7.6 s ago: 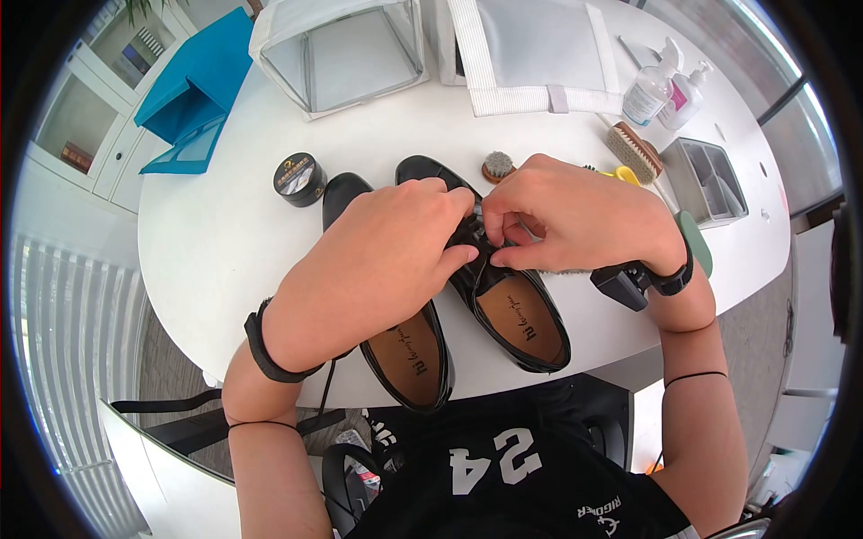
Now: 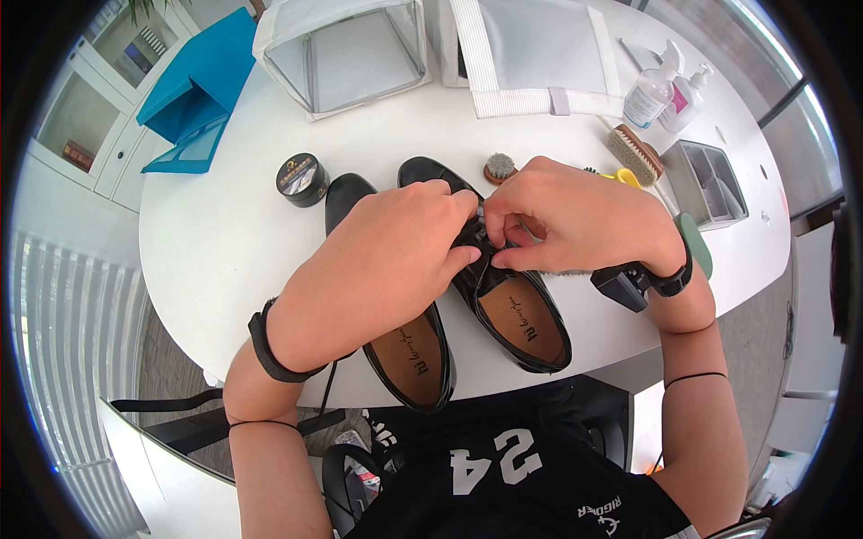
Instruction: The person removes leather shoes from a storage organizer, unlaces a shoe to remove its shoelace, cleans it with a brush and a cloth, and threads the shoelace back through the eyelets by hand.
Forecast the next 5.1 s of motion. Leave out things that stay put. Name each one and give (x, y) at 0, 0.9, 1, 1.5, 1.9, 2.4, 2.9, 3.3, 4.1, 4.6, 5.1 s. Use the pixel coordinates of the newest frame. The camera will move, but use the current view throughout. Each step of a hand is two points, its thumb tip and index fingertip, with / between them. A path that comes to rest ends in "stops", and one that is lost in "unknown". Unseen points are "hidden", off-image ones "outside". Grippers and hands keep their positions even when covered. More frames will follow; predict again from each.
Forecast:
black shoelace: (479, 232) (491, 223) (488, 223) (495, 225) (495, 225) (485, 227) stops
right hand: (506, 265)/(522, 245) (517, 215)/(507, 202) (511, 224)/(501, 212) (520, 220)/(517, 214) (524, 217)/(518, 212) (508, 230)/(518, 217) (499, 252)/(518, 235) (493, 255)/(517, 239) (495, 250)/(513, 233) (495, 252)/(517, 235) (493, 259)/(512, 240)

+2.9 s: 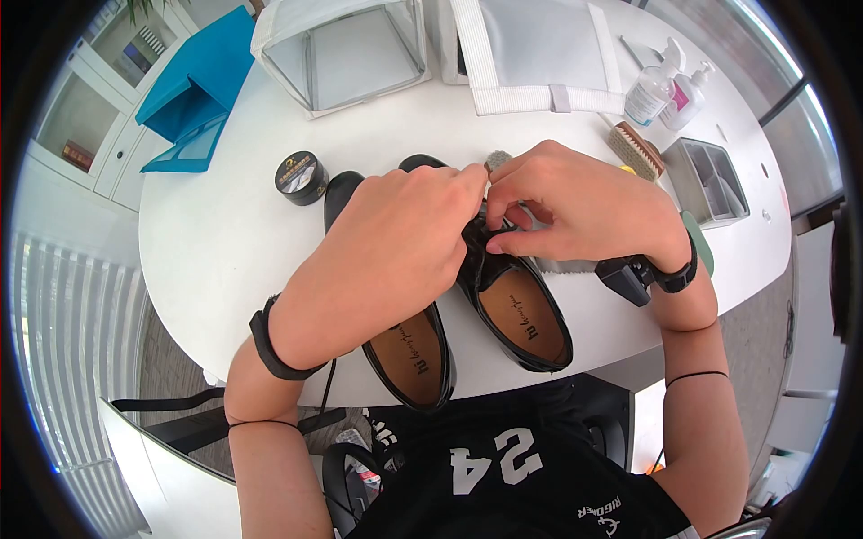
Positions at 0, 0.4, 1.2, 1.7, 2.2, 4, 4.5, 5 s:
left hand: (448, 229)/(456, 208) (448, 232)/(447, 223) (454, 229)/(447, 227) stops

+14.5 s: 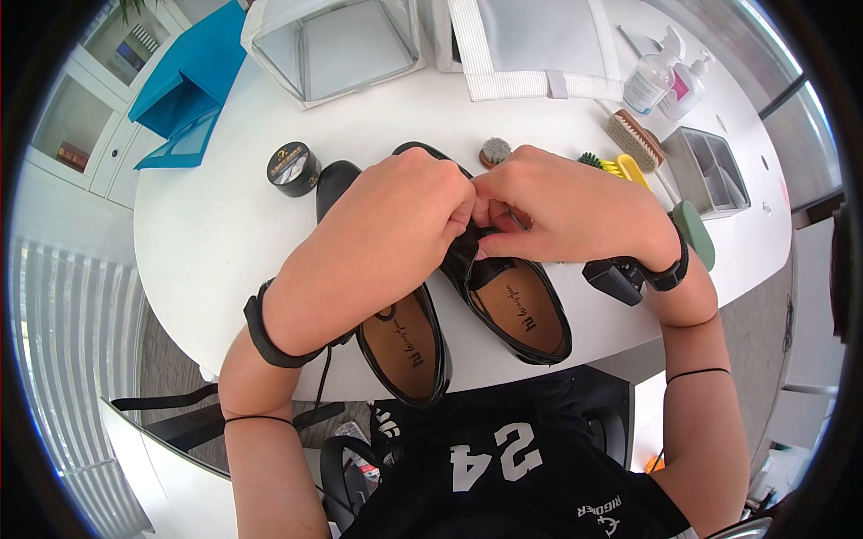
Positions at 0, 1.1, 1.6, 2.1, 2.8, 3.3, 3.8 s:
left hand: (447, 220)/(444, 220) (448, 223)/(442, 222) (447, 224)/(442, 224) (446, 223)/(442, 223) (463, 223)/(477, 225) (467, 223)/(469, 220) (483, 223)/(469, 212)

